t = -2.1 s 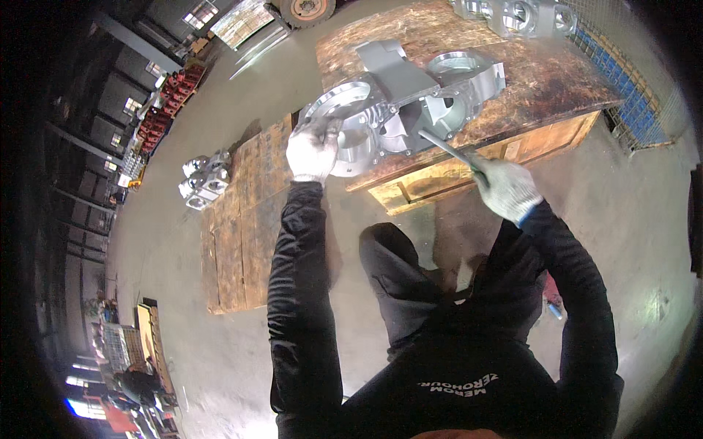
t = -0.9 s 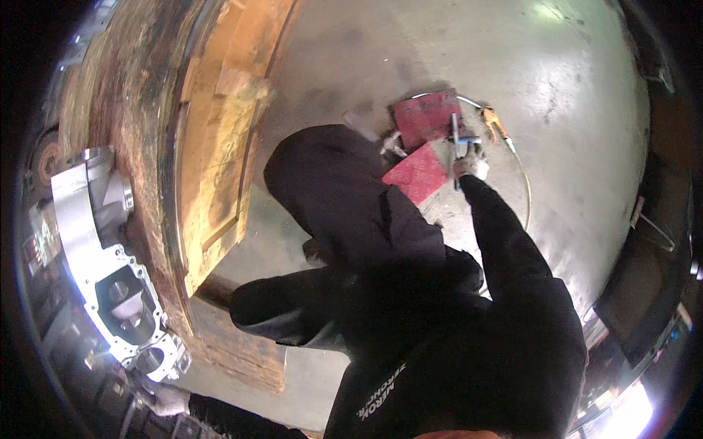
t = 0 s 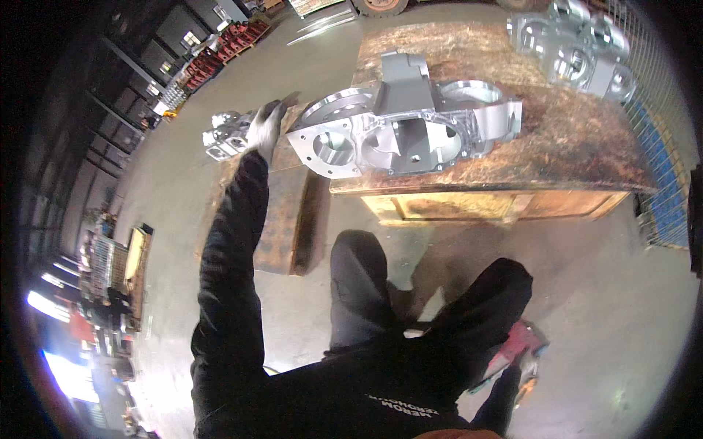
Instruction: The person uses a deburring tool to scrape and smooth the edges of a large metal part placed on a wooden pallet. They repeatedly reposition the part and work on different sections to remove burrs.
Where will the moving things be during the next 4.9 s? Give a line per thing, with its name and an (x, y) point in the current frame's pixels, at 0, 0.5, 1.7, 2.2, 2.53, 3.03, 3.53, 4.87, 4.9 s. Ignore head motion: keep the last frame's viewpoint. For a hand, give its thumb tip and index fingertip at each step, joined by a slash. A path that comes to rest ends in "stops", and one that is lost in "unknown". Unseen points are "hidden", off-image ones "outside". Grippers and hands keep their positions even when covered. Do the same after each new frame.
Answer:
large machined metal housing: (404, 123) (396, 126) (413, 125) (412, 136) (412, 138) (414, 129) (412, 128) (412, 139) (412, 138)
blue-handled deburring tool: (515, 261) (478, 96) (417, 184) (406, 194) (384, 204) (357, 206) (364, 180) (405, 205) (400, 208)
left hand: (279, 113)/(278, 106) (323, 124)/(326, 126) (338, 145)/(326, 132) (340, 146)/(325, 136) (340, 144)/(325, 134) (344, 142)/(328, 135) (350, 139)/(332, 135) (336, 148)/(324, 134) (336, 148)/(324, 134)
right hand: (532, 339)/(532, 346) (463, 88)/(481, 84) (414, 188)/(423, 173) (402, 198)/(416, 186) (381, 206)/(394, 209) (353, 206)/(369, 212) (361, 188)/(390, 187) (402, 207)/(408, 195) (397, 208)/(403, 198)

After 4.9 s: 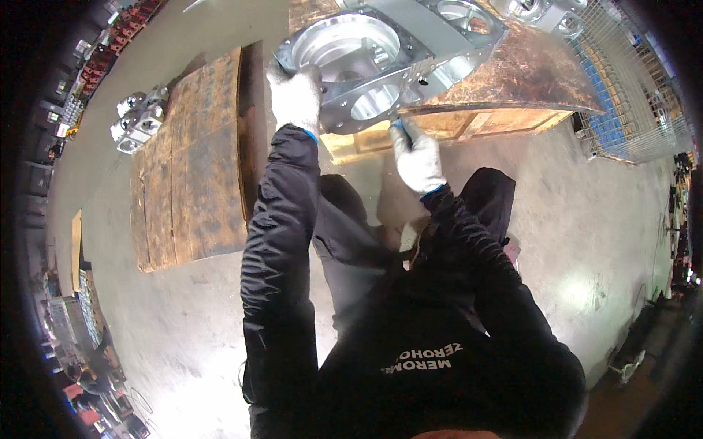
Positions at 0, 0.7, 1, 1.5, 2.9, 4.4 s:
large machined metal housing: (387, 59) (387, 49) (387, 48) (359, 83) (393, 46) (391, 46)
blue-handled deburring tool: (401, 131) (353, 134) (370, 97) (404, 86) (435, 120) (415, 94)
left hand: (312, 72)/(287, 60) (314, 69)/(286, 57) (312, 65)/(283, 57) (310, 66)/(289, 57) (303, 58)/(288, 60) (314, 55)/(287, 57)
right hand: (393, 132)/(394, 121) (341, 133)/(342, 145) (353, 109)/(368, 113) (422, 89)/(408, 85) (426, 122)/(430, 104) (404, 96)/(421, 102)

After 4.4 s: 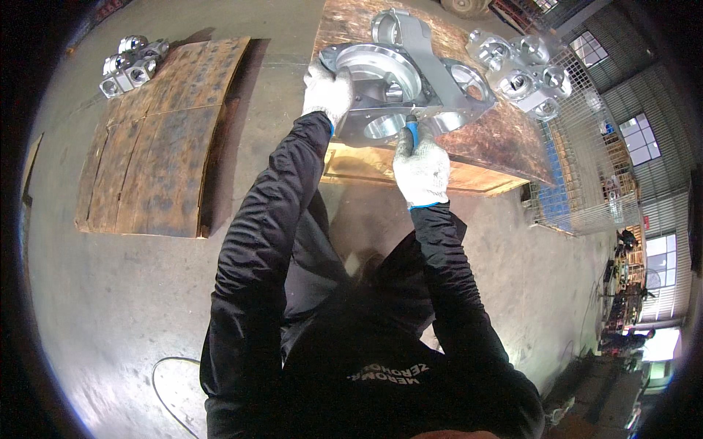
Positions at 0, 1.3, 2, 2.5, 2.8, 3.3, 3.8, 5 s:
large machined metal housing: (404, 86) (403, 86) (412, 79) (396, 83) (385, 85) (383, 85) (384, 89) (399, 88)
blue-handled deburring tool: (412, 131) (333, 141) (450, 162) (364, 50) (341, 46) (340, 47) (342, 55) hidden
left hand: (342, 68)/(313, 61) (343, 73)/(325, 66) (378, 127)/(395, 99) (339, 139)/(336, 111) (348, 151)/(315, 121) (349, 136)/(326, 108) (348, 135)/(327, 109) (342, 133)/(324, 111)
right hand: (404, 129)/(414, 138) (331, 145)/(344, 139) (441, 157)/(448, 145) (372, 56)/(359, 39) (348, 48)/(339, 43) (345, 47)/(342, 44) (348, 50)/(348, 50) (385, 90)/(356, 84)

